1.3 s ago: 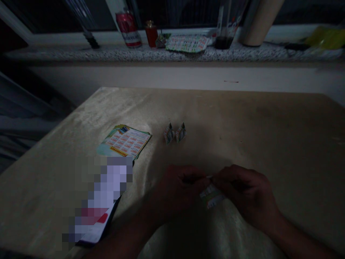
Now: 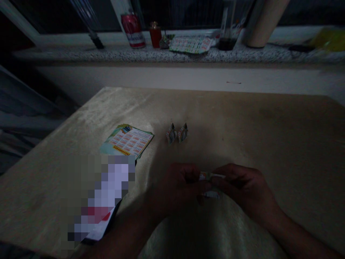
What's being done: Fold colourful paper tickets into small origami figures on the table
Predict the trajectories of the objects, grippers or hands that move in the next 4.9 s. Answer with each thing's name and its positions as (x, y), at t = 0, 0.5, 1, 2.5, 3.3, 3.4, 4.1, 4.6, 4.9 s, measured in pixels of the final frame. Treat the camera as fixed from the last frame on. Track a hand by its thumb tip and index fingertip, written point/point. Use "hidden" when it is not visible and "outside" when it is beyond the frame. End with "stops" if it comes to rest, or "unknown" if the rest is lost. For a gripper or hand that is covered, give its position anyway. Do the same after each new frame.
left hand: (214, 187)/(201, 190) (211, 183)/(204, 188) (209, 193)/(210, 171) (199, 178)/(200, 180) (201, 174)/(198, 174) (201, 178)/(207, 173) (205, 180)/(208, 173) stops
right hand: (210, 182)/(212, 183) (212, 180)/(210, 185) (214, 179)/(205, 167) (220, 180)/(218, 181) (218, 176)/(218, 183) (219, 176)/(219, 182) (215, 178)/(220, 184) (216, 178)/(220, 183) (219, 177)/(222, 180)

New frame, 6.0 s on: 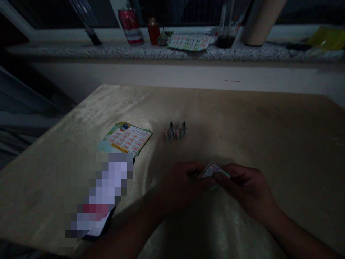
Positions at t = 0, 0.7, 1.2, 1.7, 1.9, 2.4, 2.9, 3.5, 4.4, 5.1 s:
small folded colourful paper ticket: (213, 175) (218, 179) (219, 182) (221, 178) (221, 177) (225, 181) (222, 180) (216, 175) (213, 180) (216, 181)
left hand: (215, 181)/(213, 175) (216, 183)/(214, 186) (216, 188)/(212, 191) (212, 181)/(211, 182) (213, 180)/(213, 181) (215, 184)/(212, 191) (213, 183)/(210, 188) (207, 176)/(204, 181) (217, 185)/(218, 187) (220, 187)/(221, 186)
right hand: (214, 177)/(214, 183) (217, 176)/(217, 186) (217, 179)/(218, 190) (221, 173)/(222, 186) (221, 174)/(221, 186) (214, 184)/(218, 192) (213, 188)/(215, 191) (215, 182)/(213, 183) (217, 185)/(218, 197) (219, 182)/(220, 192)

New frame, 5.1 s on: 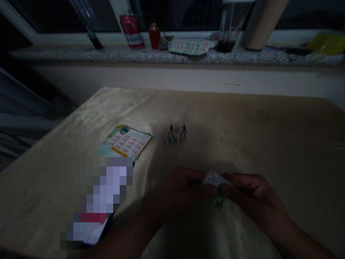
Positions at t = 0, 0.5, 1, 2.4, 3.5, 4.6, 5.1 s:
small folded colourful paper ticket: (217, 186) (219, 181) (222, 181) (215, 178) (217, 177) (220, 181) (221, 181)
left hand: (221, 193)/(222, 192) (211, 187)/(213, 170) (219, 190)/(217, 174) (205, 184)/(212, 176) (209, 186)/(211, 187) (209, 192)/(223, 177) (208, 185)/(217, 182)
right hand: (220, 188)/(221, 198) (218, 187)/(218, 188) (223, 187)/(220, 184) (226, 186)/(222, 176) (229, 184)/(227, 185) (225, 179)/(231, 190) (221, 182)/(220, 178)

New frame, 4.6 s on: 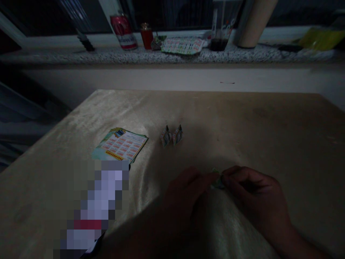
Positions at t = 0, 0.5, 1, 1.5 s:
small folded colourful paper ticket: (217, 181) (218, 181) (216, 191) (213, 198)
left hand: (206, 192)/(219, 177) (205, 186)/(214, 182) (213, 194)/(220, 197) (214, 198)/(221, 200)
right hand: (222, 179)/(228, 190) (218, 182)/(217, 178) (220, 194)/(213, 191) (223, 197)/(216, 197)

